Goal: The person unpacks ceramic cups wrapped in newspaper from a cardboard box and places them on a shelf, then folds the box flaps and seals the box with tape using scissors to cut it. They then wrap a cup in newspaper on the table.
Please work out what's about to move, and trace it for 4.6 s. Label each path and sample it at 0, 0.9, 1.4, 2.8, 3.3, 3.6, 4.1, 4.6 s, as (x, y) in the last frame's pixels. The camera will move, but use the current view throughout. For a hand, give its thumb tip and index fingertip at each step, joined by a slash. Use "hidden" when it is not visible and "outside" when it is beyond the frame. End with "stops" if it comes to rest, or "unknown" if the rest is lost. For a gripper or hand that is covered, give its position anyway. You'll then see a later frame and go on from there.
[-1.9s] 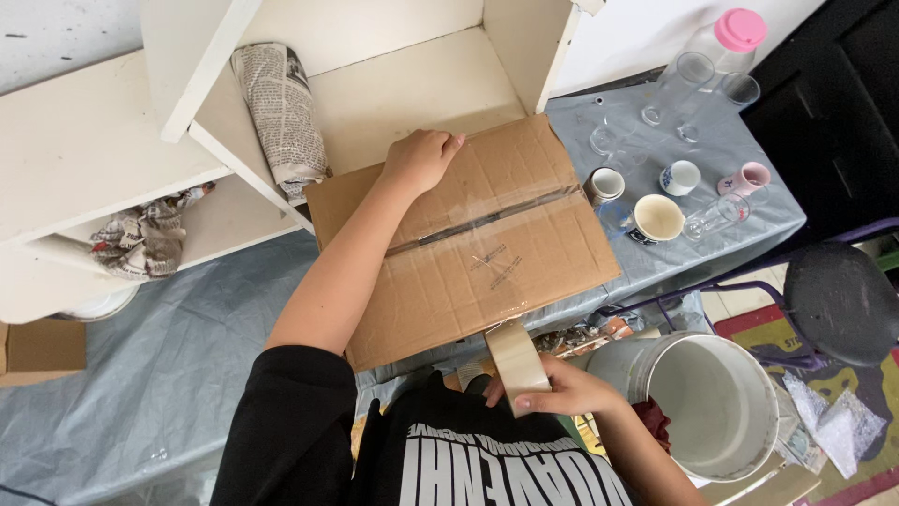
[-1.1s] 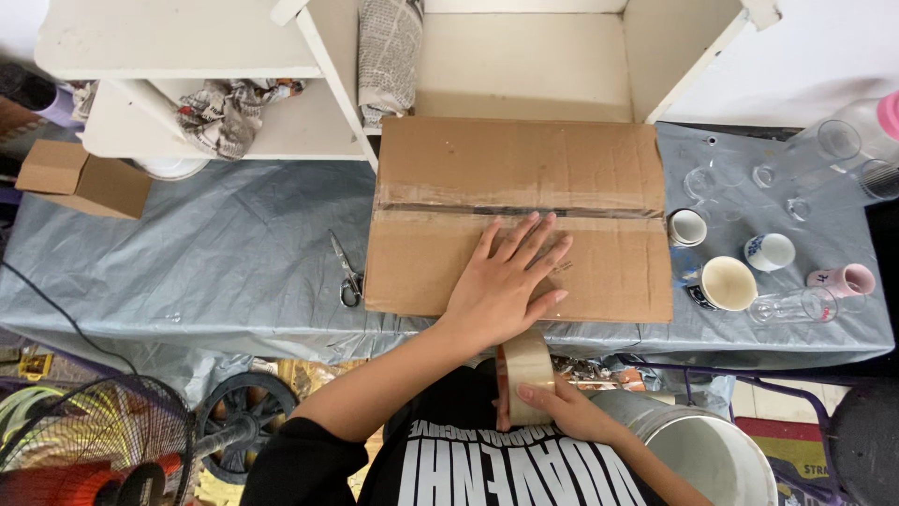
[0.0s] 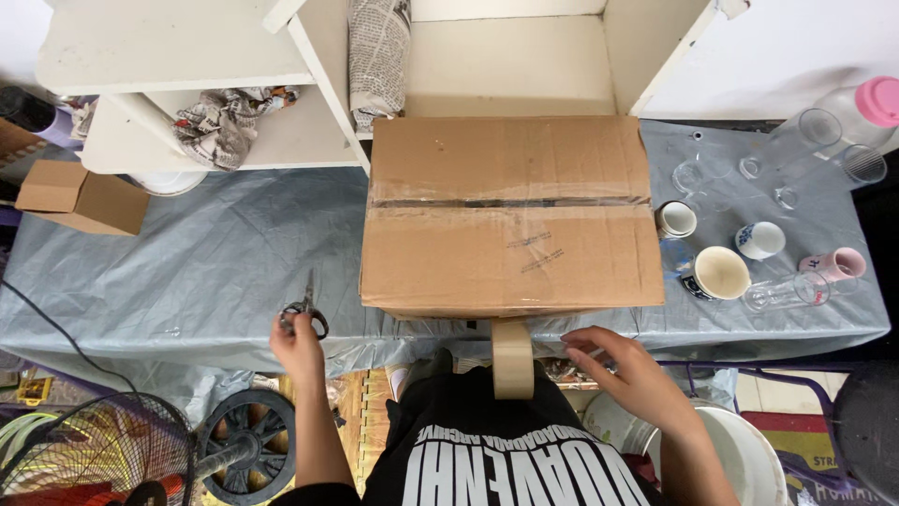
roll of packing tape: (513, 360) (513, 360) (510, 361) (487, 391) (444, 393) (410, 401) (371, 387) (557, 311)
black-handled scissors: (305, 309) (547, 317) (643, 338) (619, 208) (596, 203) (649, 217) hidden hidden
left hand: (306, 306)/(305, 313) (487, 317)/(497, 322) (496, 361)/(477, 349) (492, 400)/(486, 349) (446, 411)/(442, 352) (408, 430)/(399, 363) (353, 428)/(344, 351) (548, 375)/(554, 292)
right hand: (572, 356)/(564, 342) (531, 363)/(510, 326) (637, 376)/(643, 364) (539, 309)/(547, 236) (586, 229)/(596, 173) (645, 226)/(653, 206) (614, 265)/(622, 254) (728, 264)/(733, 243)

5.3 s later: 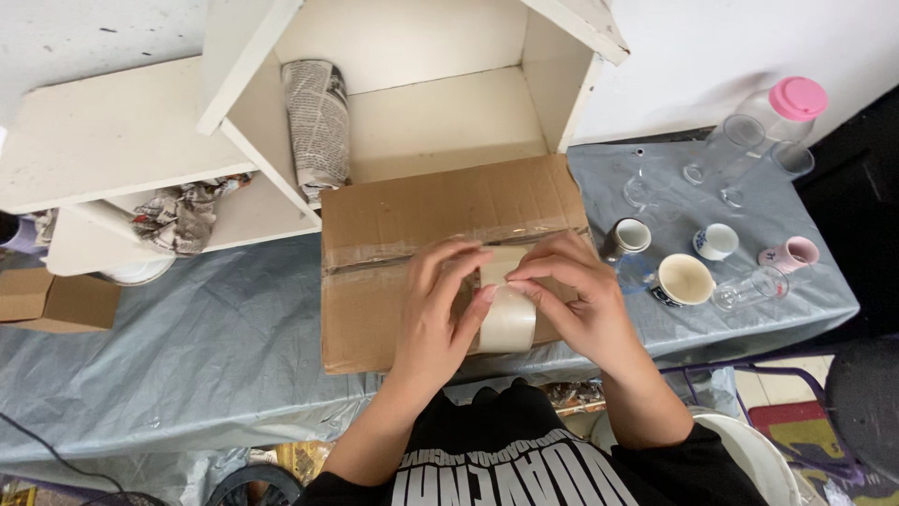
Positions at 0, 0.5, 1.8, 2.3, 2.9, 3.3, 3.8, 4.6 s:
large cardboard box: (457, 256) (457, 256) (457, 256) (457, 256) (459, 273) (478, 265) (457, 269) (231, 316)
roll of packing tape: (506, 299) (495, 297) (507, 306) (683, 353) hidden hidden hidden hidden
left hand: (495, 295)/(484, 263) (487, 279)/(482, 271) (488, 292)/(485, 286) (428, 299)/(430, 278) (280, 315)/(279, 293) (335, 241)/(350, 223) (335, 236)/(356, 226) (116, 309)/(133, 286)
right hand: (520, 289)/(519, 277) (512, 293)/(501, 269) (505, 326)/(558, 275) (670, 396)/(668, 368) (584, 312)/(589, 287) (551, 255)/(553, 239) (556, 262)/(553, 254) (388, 305)/(372, 308)

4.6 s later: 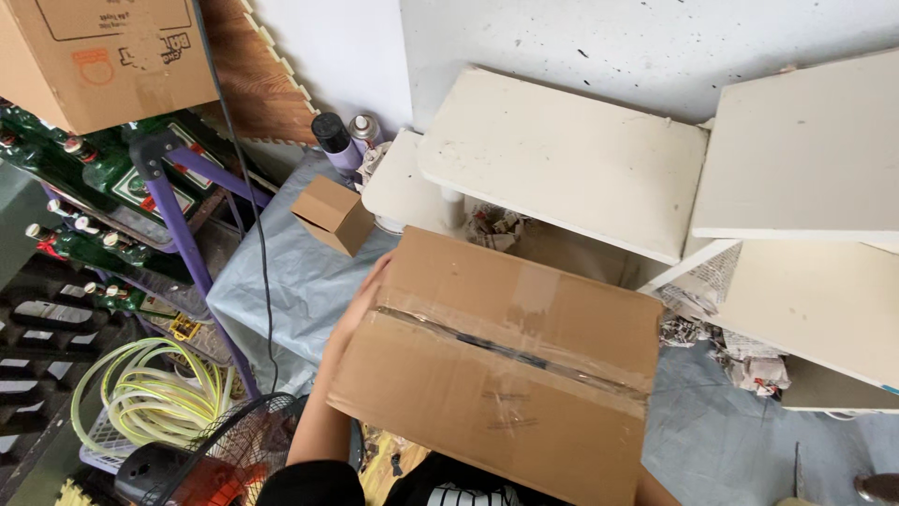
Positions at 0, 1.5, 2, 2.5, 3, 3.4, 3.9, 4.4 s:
large cardboard box: (499, 358) (448, 343) (448, 343) (448, 343) (448, 343) (448, 343) (384, 304) (358, 290)
roll of packing tape: hidden outside outside (682, 448) (604, 422) (513, 380) (508, 388) (508, 388)
black-handled scissors: outside outside outside outside (719, 488) (565, 406) (504, 382) (518, 387)
left hand: (386, 272)/(400, 255) (440, 418)/(423, 402) outside/(707, 481) (654, 442)/(646, 426) (588, 426)/(562, 409) (502, 377)/(464, 369) (472, 374)/(391, 392) (369, 391)/(349, 365)
right hand: (586, 394)/(565, 383) (695, 504)/(694, 493) outside outside (704, 484)/(714, 470) (565, 407)/(557, 396) (498, 393)/(492, 369) (505, 396)/(517, 346)

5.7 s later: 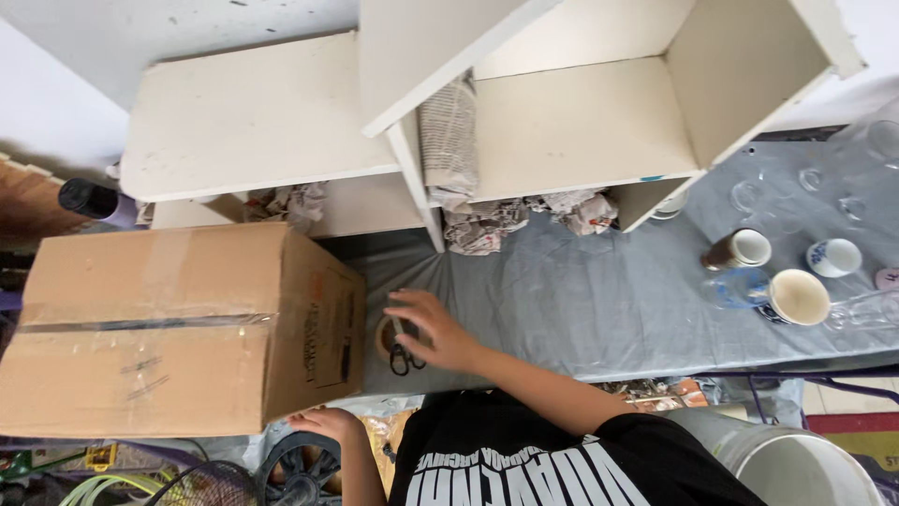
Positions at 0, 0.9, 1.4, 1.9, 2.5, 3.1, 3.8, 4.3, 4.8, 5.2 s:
crumpled newspaper sheet: (478, 232) (477, 229) (471, 241) (490, 279) (504, 290) (532, 282) (548, 284) (529, 291) (519, 288) (514, 291)
clear glass with blue print: (737, 288) (737, 288) (737, 288) (737, 288) (737, 288) (737, 288) (737, 288) (737, 288) (726, 298) (731, 309)
left hand: (292, 398)/(277, 405) (477, 218)/(473, 220) (477, 240)/(475, 247) (463, 304)/(472, 303) (434, 299)/(447, 287) (493, 280)/(489, 292) (473, 294)/(481, 294) (470, 298)/(472, 312) (461, 301)/(456, 302) (460, 310)/(455, 316)
right hand: (403, 341)/(392, 314) (544, 278)/(532, 262) (465, 228)/(449, 200) (461, 219)/(458, 202) (529, 262)/(525, 251) (619, 246)/(600, 247) (615, 303)/(607, 294) (736, 332)/(734, 328) (713, 303)/(752, 273) (706, 326)/(746, 292)

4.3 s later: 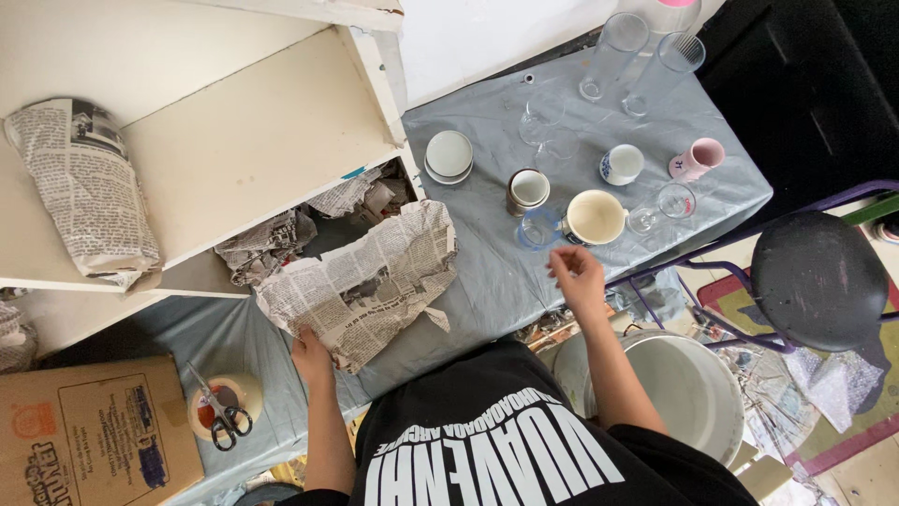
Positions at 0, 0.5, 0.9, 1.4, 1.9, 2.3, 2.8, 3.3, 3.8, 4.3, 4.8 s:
crumpled newspaper sheet: (362, 285) (350, 287) (350, 291) (353, 296) (351, 302) (355, 300) (356, 306) (366, 300) (371, 292) (372, 279) (379, 267)
clear glass with blue print: (537, 229) (537, 228) (535, 239) (579, 183) (610, 143) (600, 133) (624, 79) (451, 225) (356, 297) (349, 307) hidden
left hand: (301, 317)/(315, 327) (289, 325)/(293, 324) (297, 332)/(302, 337) (299, 342)/(303, 341) (296, 346)/(305, 351) (299, 343)/(310, 350) (293, 346)/(302, 342) (307, 337)/(308, 336) (325, 330)/(334, 324) (351, 315)/(330, 304) (347, 301)/(340, 295)
right hand: (552, 257)/(553, 253) (531, 235)/(556, 193) (526, 261)/(544, 218) (616, 170)/(575, 174) (654, 122)/(601, 129) (581, 161)/(591, 102) (601, 107)/(598, 28) (458, 257)/(438, 207) (342, 320)/(341, 266) (416, 244)/(419, 225) (400, 309)/(400, 270)

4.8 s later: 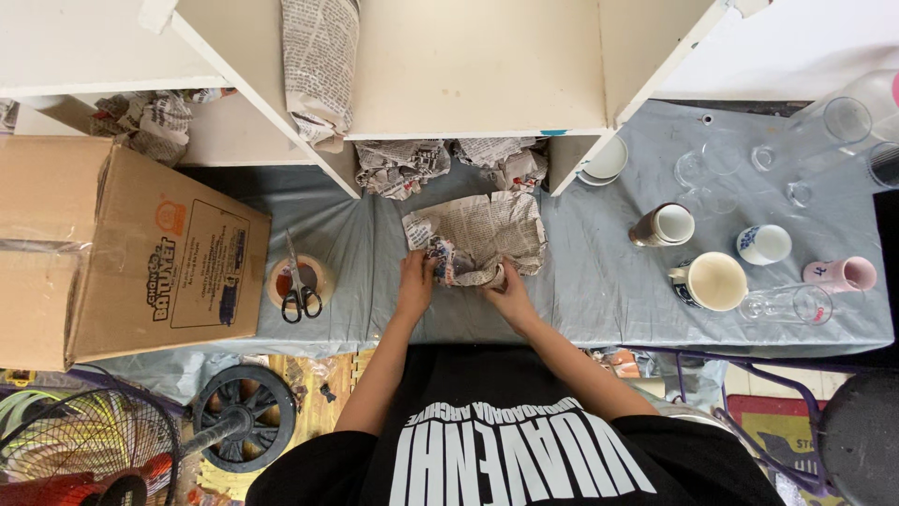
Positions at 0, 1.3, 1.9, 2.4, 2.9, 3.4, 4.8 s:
crumpled newspaper sheet: (478, 239) (436, 228) (435, 224) (440, 223) (441, 232) (439, 228) outside
left hand: (436, 256)/(431, 247) (438, 242)/(424, 243) (434, 234)/(410, 228) (444, 237)/(435, 239) (443, 221)/(403, 220) (437, 211)/(433, 226) (406, 56)/(379, 33)
right hand: (478, 286)/(492, 250) (442, 226)/(457, 203) (447, 271)/(444, 223) (446, 263)/(434, 208) (433, 243)/(424, 209) (442, 247)/(433, 198) outside

